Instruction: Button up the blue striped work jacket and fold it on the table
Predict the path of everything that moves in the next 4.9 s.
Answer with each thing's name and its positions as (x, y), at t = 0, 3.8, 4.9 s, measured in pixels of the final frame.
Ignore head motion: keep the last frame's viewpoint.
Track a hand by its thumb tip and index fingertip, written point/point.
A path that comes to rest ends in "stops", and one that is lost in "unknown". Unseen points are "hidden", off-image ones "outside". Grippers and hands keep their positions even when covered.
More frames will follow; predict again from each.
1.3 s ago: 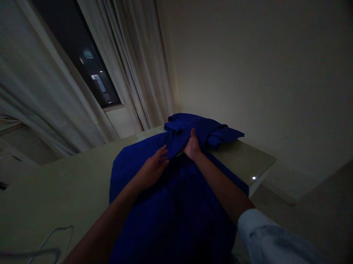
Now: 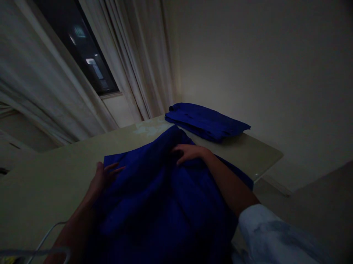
blue striped work jacket: (168, 198) (226, 148) (197, 116)
folded blue work jacket: (207, 122) (207, 122) (175, 121)
right hand: (176, 165)/(169, 154) (227, 90)/(225, 86) (192, 129)/(192, 126)

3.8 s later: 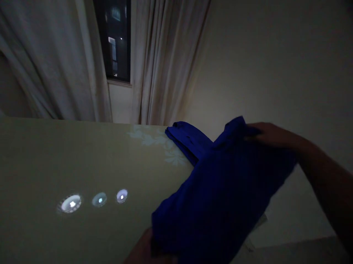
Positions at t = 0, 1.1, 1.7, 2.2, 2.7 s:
blue striped work jacket: (221, 194) (200, 143) (127, 170) (111, 158) (45, 136)
folded blue work jacket: (189, 140) (172, 139) (112, 232) (49, 209) outside
right hand: (240, 138)/(239, 132) (190, 154)/(190, 150) (126, 129)/(133, 133) (162, 144)/(164, 139) (114, 154)/(127, 135)

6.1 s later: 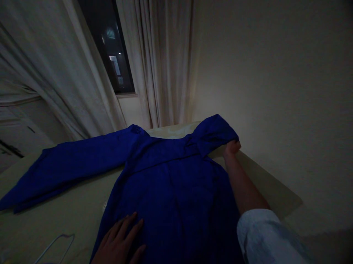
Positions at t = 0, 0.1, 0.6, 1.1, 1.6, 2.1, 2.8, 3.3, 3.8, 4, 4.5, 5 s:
blue striped work jacket: (174, 194) (172, 194) (180, 196) (169, 198) (176, 193) (175, 188) (175, 194) (175, 190) (173, 203) (172, 205) (175, 212) (170, 218)
left hand: (138, 244)/(144, 221) (144, 227)/(146, 215) (182, 157)/(181, 152) (127, 147)/(128, 142) (160, 158)/(160, 157) (160, 127)/(154, 118) (163, 155)/(163, 150) (161, 147)/(160, 149) (160, 176)/(163, 177) (163, 209)/(170, 209) outside outside/(184, 256)
right hand: (229, 138)/(225, 135) (236, 144)/(234, 141) (227, 150)/(232, 148) (233, 149)/(244, 144) (202, 157)/(201, 150) (201, 157)/(202, 151) (210, 156)/(206, 150) (208, 156)/(204, 152) (207, 156)/(204, 152) (208, 155)/(206, 151) outside/(179, 250) outside/(184, 257)

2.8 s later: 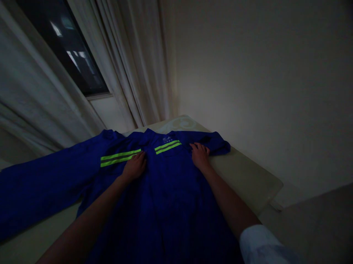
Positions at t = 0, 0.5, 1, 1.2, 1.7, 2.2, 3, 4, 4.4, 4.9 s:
blue striped work jacket: (160, 198) (160, 194) (157, 210) (155, 214) (152, 226) (147, 236) (146, 240) (149, 225) (155, 203) (160, 207)
left hand: (144, 158)/(144, 152) (140, 149)/(140, 151) (139, 184)/(144, 183) (142, 224)/(151, 220) outside outside outside (127, 205)/(124, 186) (130, 204)/(126, 186) (130, 203)/(126, 186)
right hand: (194, 151)/(190, 144) (192, 151)/(188, 147) (192, 150)/(189, 146) (192, 150)/(190, 146) outside outside outside (150, 182)/(150, 172) (150, 138)/(154, 131) (151, 150)/(154, 144)

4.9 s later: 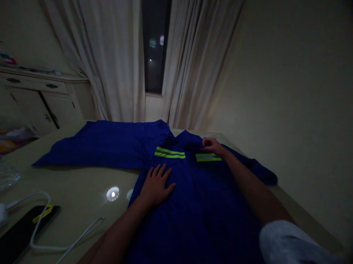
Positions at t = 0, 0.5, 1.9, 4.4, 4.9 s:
blue striped work jacket: (193, 202) (190, 202) (192, 205) (185, 208) (195, 205)
right hand: (199, 149)/(201, 146) (189, 148)/(195, 141) (273, 141)/(268, 145) (205, 169)/(208, 162) (219, 163)/(221, 157)

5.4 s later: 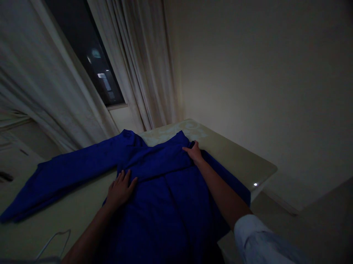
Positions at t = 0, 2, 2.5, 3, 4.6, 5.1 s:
blue striped work jacket: (171, 194) (133, 213) (185, 248) (201, 147) (215, 145) (215, 145)
folded blue work jacket: (74, 169) (74, 169) (74, 169) (74, 169) (156, 198) (153, 153)
left hand: (135, 179)/(128, 171) (103, 219)/(102, 215) outside (153, 213)/(158, 209) (109, 175)/(102, 173) (103, 159)/(91, 155)
right hand: (184, 146)/(193, 137) (203, 175)/(199, 169) (178, 190)/(179, 169) (188, 146)/(183, 141) (181, 149)/(179, 137) (193, 132)/(190, 129)

